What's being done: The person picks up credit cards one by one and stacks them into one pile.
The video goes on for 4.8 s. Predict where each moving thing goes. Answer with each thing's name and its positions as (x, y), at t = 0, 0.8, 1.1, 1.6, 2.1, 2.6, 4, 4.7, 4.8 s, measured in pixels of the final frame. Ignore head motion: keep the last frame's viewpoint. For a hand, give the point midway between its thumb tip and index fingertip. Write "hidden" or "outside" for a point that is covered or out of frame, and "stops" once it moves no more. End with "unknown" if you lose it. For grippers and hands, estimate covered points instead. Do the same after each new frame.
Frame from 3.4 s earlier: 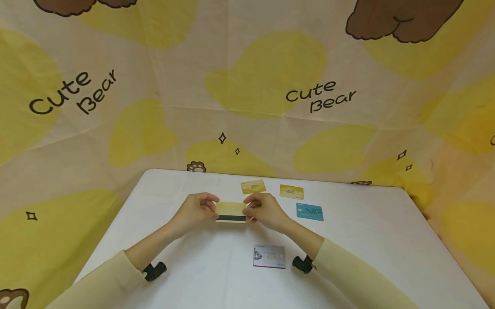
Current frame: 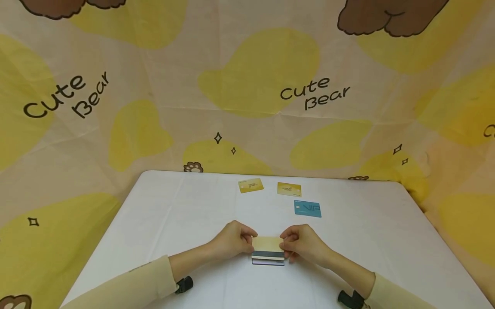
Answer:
left hand: (253, 245) (252, 250) (252, 251) (252, 251) (252, 251) (253, 250) (271, 208) (279, 198) (281, 196)
right hand: (276, 244) (277, 250) (277, 250) (277, 250) (277, 251) (277, 249) (304, 215) (315, 202) (317, 201)

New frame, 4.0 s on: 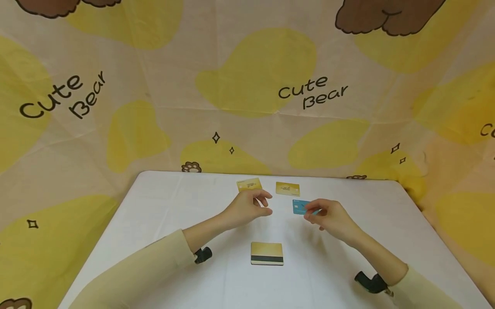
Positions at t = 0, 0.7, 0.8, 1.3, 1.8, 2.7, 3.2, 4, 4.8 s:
left hand: (269, 208) (278, 197) (280, 195) (285, 190) (288, 197) (295, 205) (294, 206) (293, 205) (291, 202)
right hand: (302, 214) (314, 202) (315, 201) (319, 198) (316, 202) (314, 209) (314, 208) (315, 206) (314, 202)

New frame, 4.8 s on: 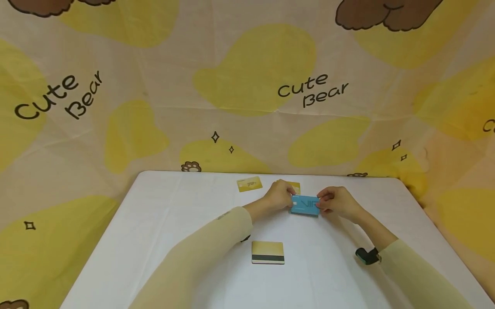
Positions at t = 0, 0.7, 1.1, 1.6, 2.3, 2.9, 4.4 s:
blue VIP card: (306, 205) (305, 205) (305, 208) (300, 210) (293, 215) (285, 220) (272, 241)
left hand: (291, 202) (291, 202) (289, 205) (284, 207) (277, 212) (270, 216) (257, 237)
right hand: (315, 202) (315, 201) (315, 204) (310, 206) (303, 211) (296, 217) (282, 236)

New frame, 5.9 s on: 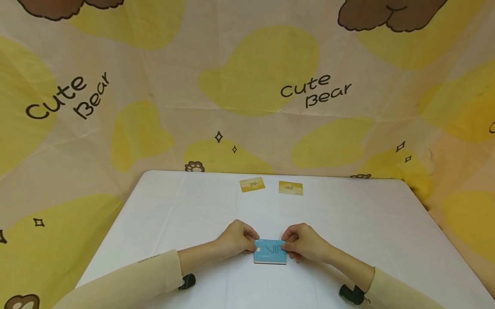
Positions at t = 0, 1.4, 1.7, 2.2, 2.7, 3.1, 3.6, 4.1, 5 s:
left hand: (255, 247) (254, 249) (252, 240) (242, 215) (237, 198) (236, 189) stops
right hand: (279, 248) (279, 249) (281, 241) (283, 214) (279, 201) (275, 190) (269, 182) (265, 183) (259, 183)

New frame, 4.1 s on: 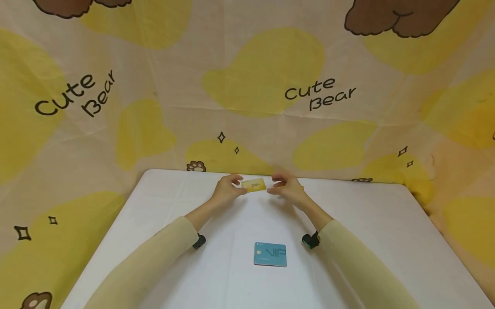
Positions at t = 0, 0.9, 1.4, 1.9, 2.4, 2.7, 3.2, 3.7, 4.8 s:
yellow VIP card: (254, 185) (252, 185) (252, 186) (252, 186) (253, 187) (253, 187) (253, 186) (255, 187) (262, 195)
left hand: (242, 185) (240, 186) (241, 187) (241, 187) (242, 187) (242, 187) (242, 187) (241, 187) (247, 196)

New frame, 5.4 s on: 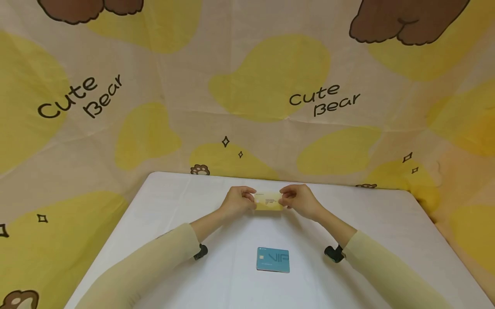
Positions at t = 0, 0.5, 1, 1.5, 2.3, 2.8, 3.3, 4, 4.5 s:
yellow VIP card: (268, 202) (270, 209) (274, 219) (277, 227) (276, 238) (276, 244) (276, 250) (274, 256) (274, 258)
left hand: (253, 201) (255, 208) (257, 217) (260, 226) (260, 236) (260, 241) (260, 246) (259, 253) (257, 254)
right hand: (277, 198) (280, 206) (283, 216) (286, 224) (285, 235) (285, 241) (285, 247) (284, 253) (283, 256)

